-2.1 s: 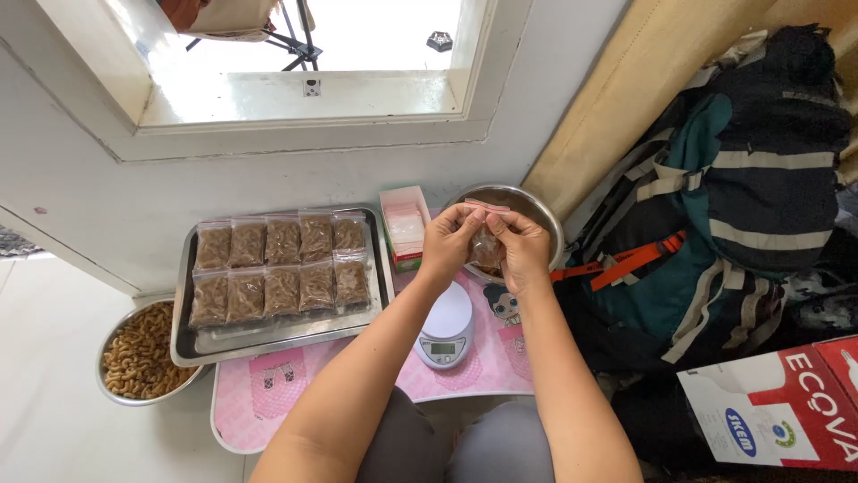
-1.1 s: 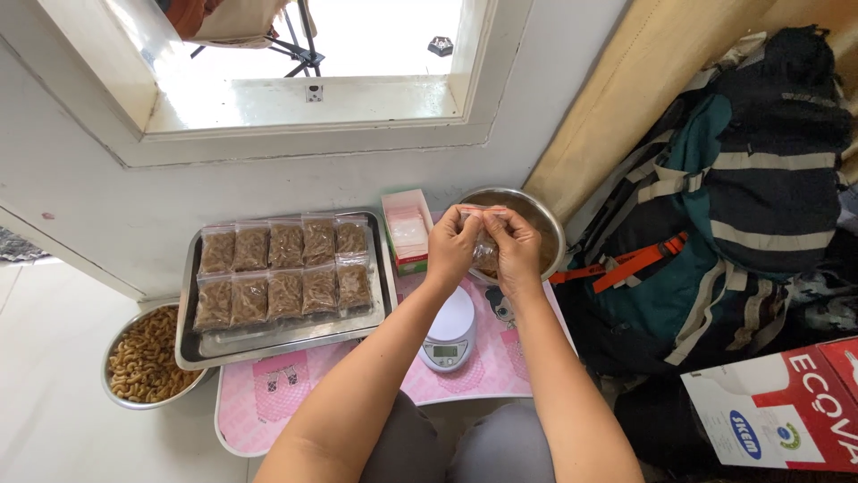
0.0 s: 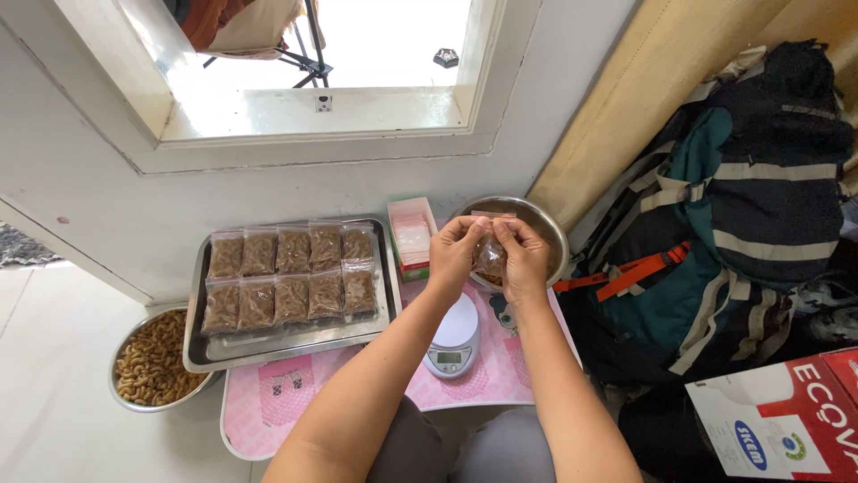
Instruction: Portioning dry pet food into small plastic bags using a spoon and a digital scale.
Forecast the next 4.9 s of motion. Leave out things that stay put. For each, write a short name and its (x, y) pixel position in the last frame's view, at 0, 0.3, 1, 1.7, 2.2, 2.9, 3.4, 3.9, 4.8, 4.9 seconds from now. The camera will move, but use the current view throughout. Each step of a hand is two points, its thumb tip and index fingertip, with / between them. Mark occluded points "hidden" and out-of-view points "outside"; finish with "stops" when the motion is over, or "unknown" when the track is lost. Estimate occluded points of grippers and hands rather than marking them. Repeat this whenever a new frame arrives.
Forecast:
small zip bag filled with pet food: (491, 248) (491, 248) (491, 247) (495, 248) (492, 243) (483, 252) (455, 288) (448, 315) stops
left hand: (485, 220)/(487, 227) (480, 220)/(485, 228) (478, 219)/(486, 224) (479, 220)/(487, 224) (479, 220)/(487, 222) (485, 234)/(476, 222) (451, 272)/(444, 254) (444, 307)/(446, 288) (427, 282)/(429, 273) (426, 282)/(428, 272)
right hand: (497, 223)/(496, 222) (498, 223)/(497, 222) (505, 220)/(501, 222) (513, 221)/(508, 218) (513, 224)/(509, 217) (482, 237)/(486, 232) (459, 277)/(459, 266) (461, 307)/(459, 293) (502, 315)/(501, 303) (501, 316)/(500, 305)

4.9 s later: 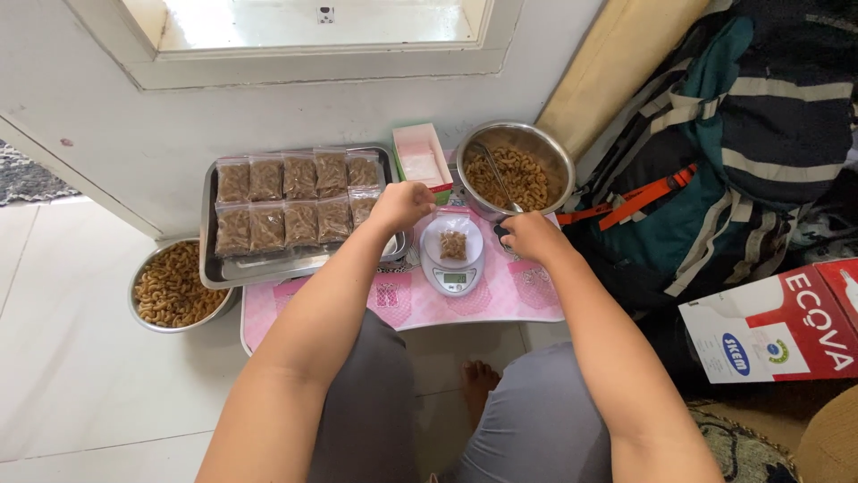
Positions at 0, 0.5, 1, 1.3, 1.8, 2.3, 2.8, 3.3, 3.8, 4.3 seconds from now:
small zip bag filled with pet food: (453, 240) (453, 240) (452, 240) (453, 240) (455, 237) (467, 183) (448, 166) (442, 157) (449, 154) (452, 160)
left hand: (431, 210)/(433, 201) (431, 211)/(430, 204) (440, 218)/(436, 211) (440, 218)/(436, 214) (449, 213)/(446, 209) (451, 162)/(449, 164) (460, 174)/(453, 163) (453, 162)/(436, 134) (451, 164)/(441, 147) (455, 156)/(449, 162)
right hand: (507, 240)/(506, 231) (507, 242)/(505, 232) (504, 241)/(503, 231) (504, 241)/(502, 233) (497, 240)/(495, 232) (460, 208)/(466, 205) (441, 185)/(449, 183) (438, 178)/(447, 171) (452, 158)/(457, 160) (460, 153)/(456, 158)

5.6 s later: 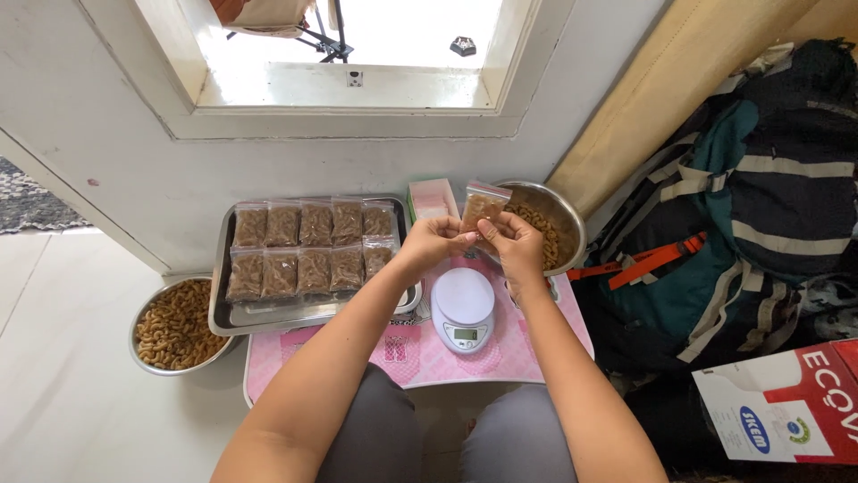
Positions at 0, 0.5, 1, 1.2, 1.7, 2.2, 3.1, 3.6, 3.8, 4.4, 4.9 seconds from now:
small zip bag filled with pet food: (483, 212) (477, 214) (469, 219) (470, 222) (475, 227) (472, 231) (467, 233) (466, 235) (470, 244) stops
left hand: (475, 237)/(469, 232) (474, 235)/(468, 230) (471, 218)/(466, 218) (469, 221)/(464, 220) (477, 225)/(472, 221) (473, 225)/(467, 223) (468, 232)/(463, 226) (470, 234)/(464, 226) (472, 245)/(467, 234) (482, 257)/(475, 251) (480, 259)/(473, 254)
right hand: (480, 221)/(485, 213) (472, 237)/(485, 218) (472, 232)/(476, 225) (474, 225)/(478, 221) (482, 218)/(483, 218) (486, 217)/(483, 217) (473, 223)/(476, 219) stops

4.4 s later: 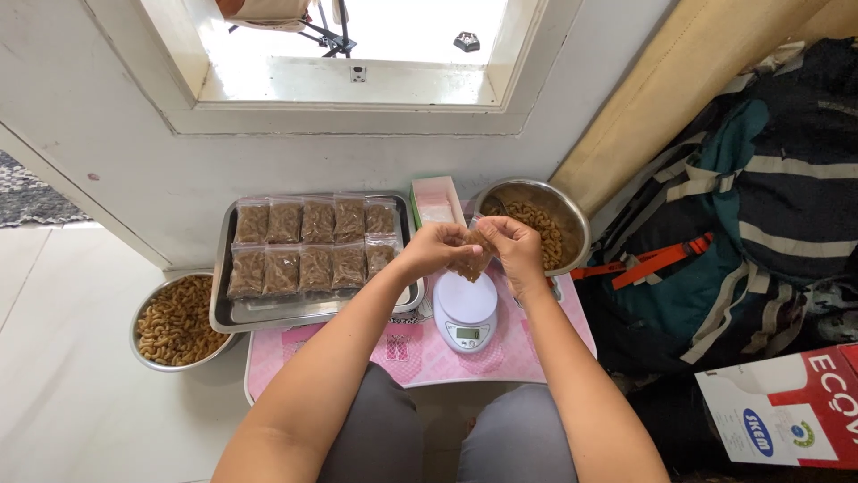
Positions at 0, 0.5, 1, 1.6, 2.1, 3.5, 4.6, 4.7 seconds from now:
small zip bag filled with pet food: (473, 251) (473, 244) (470, 234) (467, 230) (460, 231) (370, 206) (381, 212) (381, 212)
left hand: (485, 255)/(478, 249) (482, 256)/(476, 252) (477, 247)/(472, 241) (477, 245)/(472, 237) (458, 238)/(453, 237) (362, 217)/(354, 207) (358, 229)/(352, 207) (354, 224)/(350, 204)
right hand: (481, 222)/(481, 223) (482, 218)/(483, 217) (493, 213)/(494, 212) (472, 225)/(473, 222) (468, 225)/(472, 221) (387, 219)/(392, 200) (414, 209)/(399, 199) (432, 234)/(428, 217)

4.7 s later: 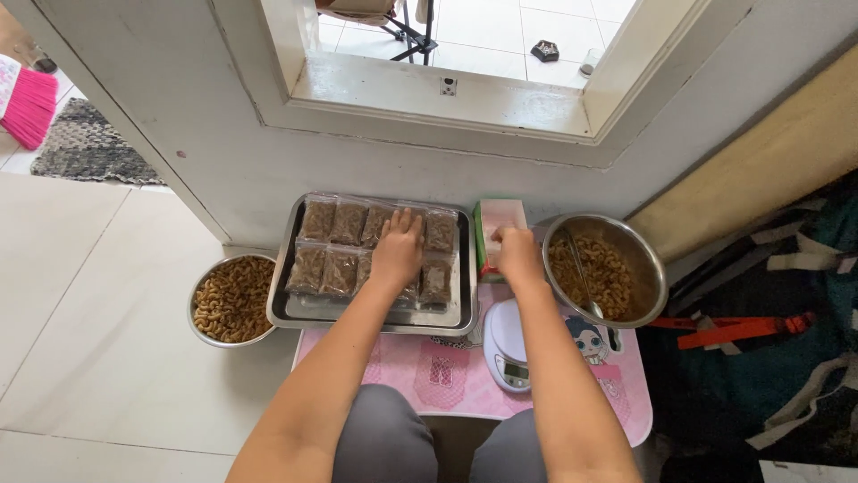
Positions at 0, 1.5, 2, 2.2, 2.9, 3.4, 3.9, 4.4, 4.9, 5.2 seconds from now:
small clear zip bag: hidden (620, 243) (629, 267) (620, 262) (613, 243) (604, 241) (595, 246) (575, 240) (574, 235) (584, 250)
metal spoon: (583, 274) (583, 274) (583, 274) (583, 274) (583, 274) (583, 274) (583, 274) (583, 274) (589, 263) (647, 254)
left hand: (419, 239)/(418, 217) (614, 246)/(609, 248) (619, 257)/(615, 258) (608, 252)/(604, 252) (595, 253)/(625, 218) (596, 248)/(603, 228) (605, 263)/(608, 232) (585, 246)/(580, 224) (584, 242)/(578, 216) (590, 260)/(589, 234)
right hand: (494, 259)/(492, 239) (609, 254)/(613, 256) (650, 265)/(643, 269) (644, 261)/(635, 263) (624, 245)/(624, 241) (629, 242)/(623, 240) (608, 237)/(608, 254) (613, 227)/(610, 224) (589, 265)/(586, 261) (636, 251)/(636, 255)

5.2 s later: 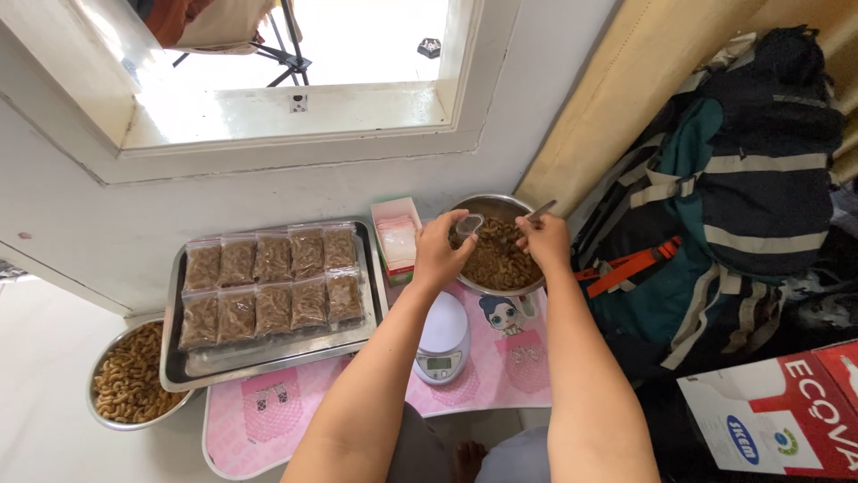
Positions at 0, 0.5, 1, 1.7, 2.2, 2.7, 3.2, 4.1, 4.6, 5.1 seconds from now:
small clear zip bag: (465, 229) (475, 245) (469, 236) (469, 235) (470, 236) (476, 244) (476, 245) (477, 244) (478, 242) (469, 232)
metal spoon: (530, 220) (544, 232) (542, 236) (516, 244) (531, 243) (545, 220) (540, 220) (538, 217) (536, 215) (536, 236)
left hand: (472, 238)/(466, 214) (476, 257)/(472, 234) (476, 245)/(468, 220) (476, 243)/(469, 217) (477, 243)/(468, 219) (481, 254)/(473, 228) (483, 255)/(473, 228) (483, 255)/(473, 228) (485, 253)/(473, 228) (478, 240)/(466, 218)
right hand: (519, 219)/(522, 223) (535, 233)/(527, 236) (539, 233)/(532, 234) (508, 245)/(505, 247) (534, 235)/(534, 232) (563, 208)/(564, 205) (558, 207)/(561, 204) (555, 205)/(557, 200) (555, 202)/(558, 197) (543, 227)/(544, 227)

